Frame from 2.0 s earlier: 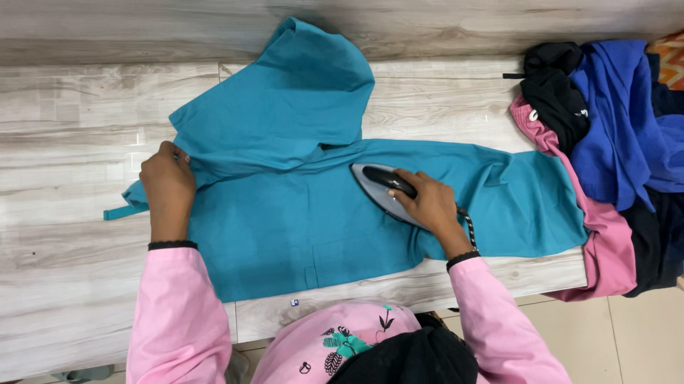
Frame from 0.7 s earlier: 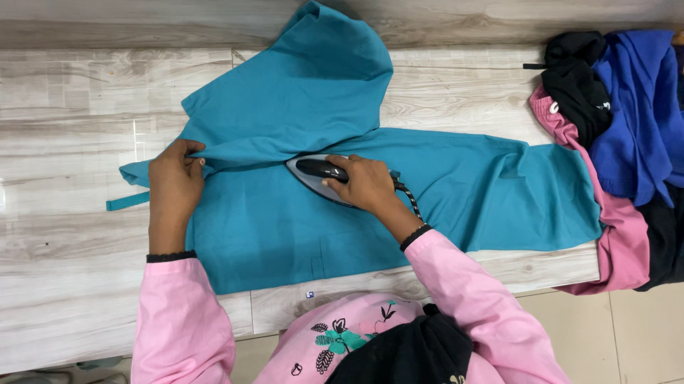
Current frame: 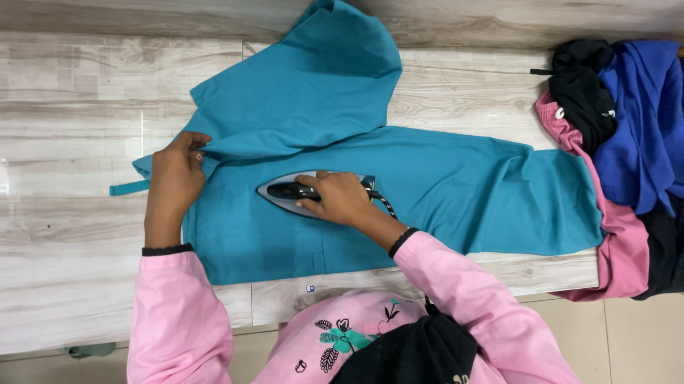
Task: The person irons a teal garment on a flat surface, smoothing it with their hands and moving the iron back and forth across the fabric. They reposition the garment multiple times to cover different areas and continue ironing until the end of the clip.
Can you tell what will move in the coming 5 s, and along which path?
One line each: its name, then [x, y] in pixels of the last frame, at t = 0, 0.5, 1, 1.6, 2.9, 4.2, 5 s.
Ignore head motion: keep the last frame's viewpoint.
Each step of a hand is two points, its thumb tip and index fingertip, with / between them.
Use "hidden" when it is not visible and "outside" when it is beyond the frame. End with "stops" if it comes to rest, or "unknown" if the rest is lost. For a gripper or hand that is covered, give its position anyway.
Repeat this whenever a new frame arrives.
teal trousers: [358, 160] [352, 181] [348, 183] [344, 186] [355, 189] [355, 183] [345, 181]
grey and black clothes iron: [305, 194] [262, 178] [239, 213] [259, 257] [366, 237] [347, 262] [438, 222]
left hand: [196, 152]/[205, 138] [198, 153]/[210, 139] [181, 165]/[200, 146] [193, 257]/[162, 262] [212, 250]/[192, 264] [204, 249]/[194, 268] [204, 238]/[181, 257]
right hand: [299, 205]/[300, 178] [244, 189]/[249, 161] [218, 239]/[217, 210] [236, 293]/[227, 267] [365, 250]/[363, 223] [341, 290]/[332, 261] [435, 214]/[448, 198]

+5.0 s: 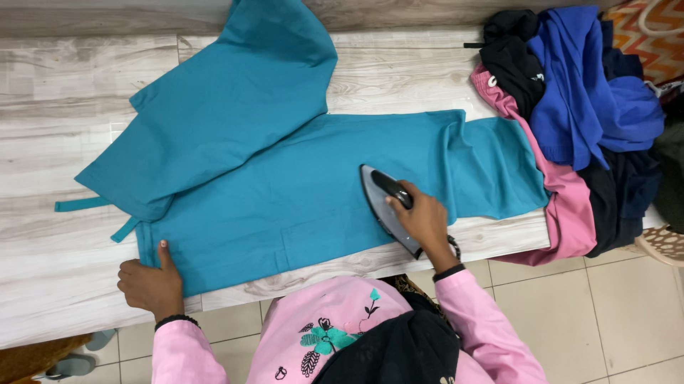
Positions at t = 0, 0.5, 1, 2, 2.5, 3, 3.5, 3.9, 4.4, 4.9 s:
teal trousers: [305, 176] [289, 186] [278, 194] [254, 205] stops
grey and black clothes iron: [391, 207] [383, 203] [374, 193] [432, 192] [389, 186] [487, 189] [452, 228] [529, 211] [503, 198] [519, 215]
left hand: [164, 244]/[141, 265] [129, 243]/[123, 260] [95, 248]/[90, 268] [239, 179]/[226, 157] [307, 214]/[291, 188] [308, 212]/[293, 187] [355, 220]/[349, 193] stops
right hand: [387, 198]/[399, 183] [381, 200]/[396, 179] [377, 201]/[391, 177] [436, 179]/[450, 165] [389, 185]/[398, 161] [490, 176]/[502, 163] [452, 228]/[463, 206] [535, 194]/[551, 185] [506, 188]/[520, 172] [523, 205]/[537, 191]

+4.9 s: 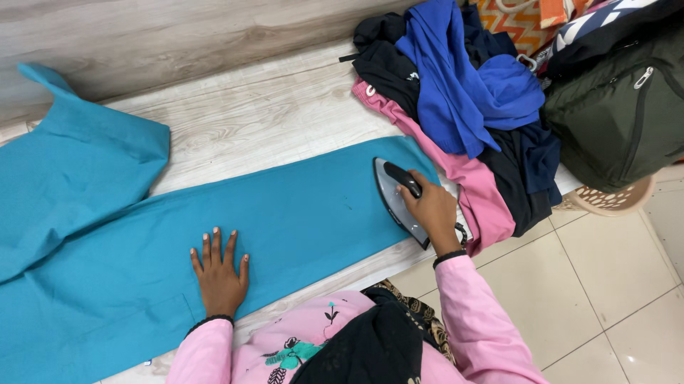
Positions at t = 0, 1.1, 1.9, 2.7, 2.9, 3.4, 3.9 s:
grey and black clothes iron: [401, 198] [394, 215] [373, 197] [454, 162] [463, 175] [461, 169] [456, 160]
left hand: [245, 255]/[233, 231] [226, 263]/[215, 239] [208, 270]/[194, 246] [208, 269]/[194, 245] [208, 269]/[193, 245] stops
right hand: [399, 189]/[410, 171] [392, 207]/[403, 189] [369, 188]/[378, 168] [457, 192]/[464, 165] [460, 204]/[474, 177] [448, 194]/[467, 175] [440, 188]/[453, 172]

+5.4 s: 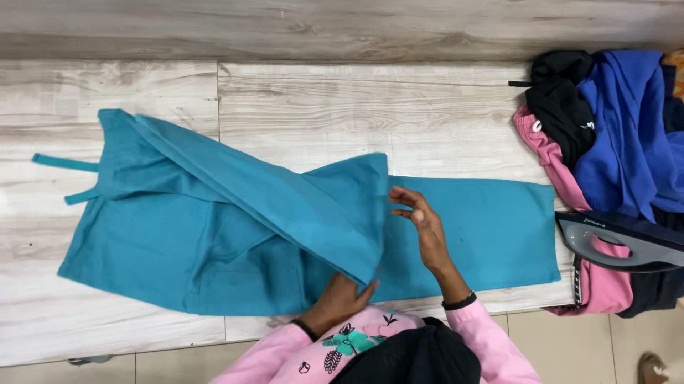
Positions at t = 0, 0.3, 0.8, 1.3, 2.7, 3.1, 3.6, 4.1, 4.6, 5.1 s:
teal trousers: [305, 229] [296, 229] [294, 224] [289, 227] [278, 229] [269, 233] [290, 240] [275, 243] [272, 241] [280, 234]
left hand: [370, 283]/[373, 269] [271, 256]/[273, 255] [225, 192]/[216, 197] [318, 209]/[311, 213] [156, 270]/[144, 270] [136, 297]/[111, 295] [274, 189]/[282, 173] [252, 207]/[262, 182] [251, 209]/[247, 186] [232, 198]/[236, 176]
right hand: [406, 216]/[392, 193] [318, 246]/[318, 221] [296, 257]/[295, 216] [331, 222]/[325, 213] [569, 226]/[557, 216] [564, 256]/[568, 252] [504, 218]/[493, 188] [517, 210]/[505, 183] [521, 200]/[521, 189] [533, 191]/[528, 184]

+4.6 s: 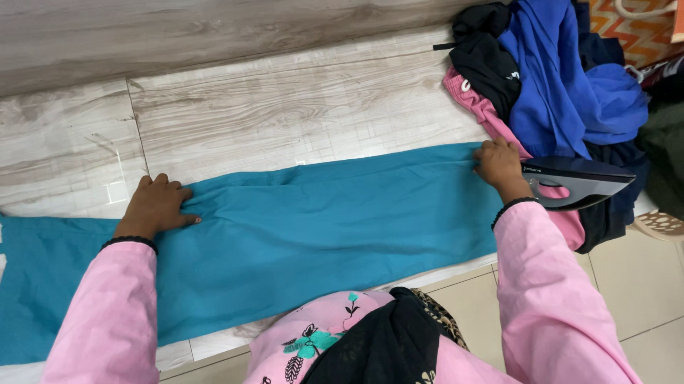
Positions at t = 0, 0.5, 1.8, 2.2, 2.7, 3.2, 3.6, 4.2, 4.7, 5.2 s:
teal trousers: [230, 251] [235, 242] [173, 34] [243, 182] [252, 198] [258, 186] [255, 188] [238, 198] [241, 201] [242, 204]
grey and black clothes iron: [572, 182] [572, 182] [572, 182] [572, 182] [572, 182] [572, 182] [572, 182] [572, 182] [572, 182] [574, 120]
left hand: [197, 223]/[189, 199] [171, 215]/[172, 191] [10, 264]/[16, 256] [176, 292]/[175, 276] [157, 252]/[135, 257] [114, 204]/[90, 211] [39, 301]/[37, 290] [197, 286]/[150, 290] [201, 275]/[160, 280] [320, 205]/[300, 179]
right hand: [477, 171]/[476, 159] [487, 160]/[482, 153] [623, 29]/[620, 25] [494, 158]/[493, 160] [422, 180]/[424, 166] [365, 205]/[373, 177] [368, 204]/[376, 176] [387, 210]/[386, 201] [519, 212]/[562, 220] [559, 132]/[583, 128]

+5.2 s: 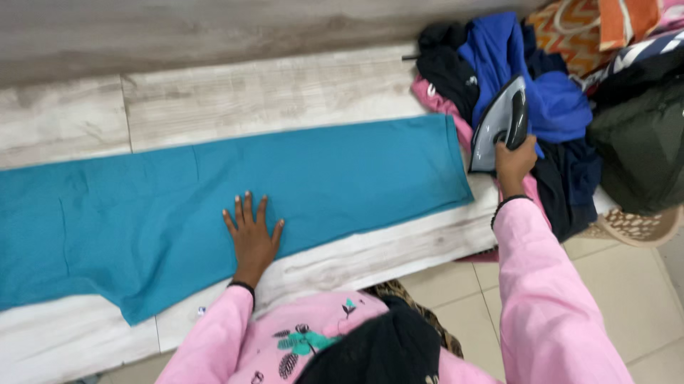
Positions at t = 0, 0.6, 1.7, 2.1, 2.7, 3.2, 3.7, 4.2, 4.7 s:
grey and black clothes iron: [500, 126] [346, 187] [315, 160] [340, 151] [366, 149] [385, 155] [415, 162] [425, 155] [434, 163]
left hand: [283, 220]/[262, 195] [297, 218]/[274, 193] [293, 220]/[270, 195] [292, 221]/[269, 195] [291, 220]/[270, 195] [290, 218]/[270, 194] [287, 216]/[268, 192] [281, 237]/[267, 216] [278, 232]/[264, 211]
right hand: [505, 142]/[525, 137] [351, 187]/[362, 158] [333, 153]/[337, 127] [363, 142]/[372, 119] [391, 140]/[400, 119] [403, 146]/[408, 118] [424, 146]/[431, 120] [431, 147]/[441, 120] [454, 161]/[464, 134]

